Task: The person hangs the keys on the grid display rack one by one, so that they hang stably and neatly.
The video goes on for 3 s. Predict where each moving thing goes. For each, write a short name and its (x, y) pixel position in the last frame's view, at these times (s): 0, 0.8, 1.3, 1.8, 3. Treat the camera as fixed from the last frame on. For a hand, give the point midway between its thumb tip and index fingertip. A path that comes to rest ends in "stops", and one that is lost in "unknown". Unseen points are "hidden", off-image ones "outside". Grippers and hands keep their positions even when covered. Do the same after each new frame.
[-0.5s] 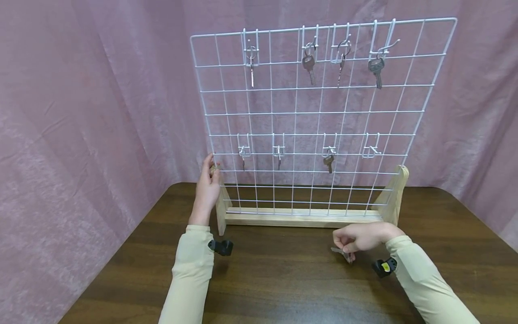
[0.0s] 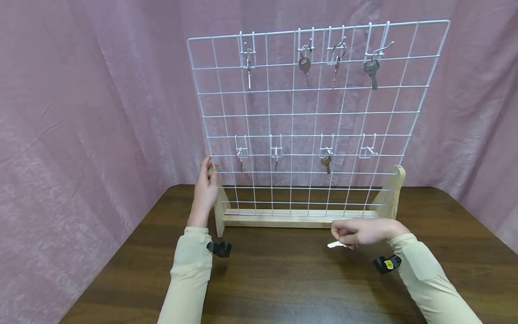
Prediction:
small metal key on a ring: (337, 245) (346, 220) (352, 195) (367, 177) (372, 164)
right hand: (336, 241) (337, 209) (348, 190) (371, 167) (376, 157)

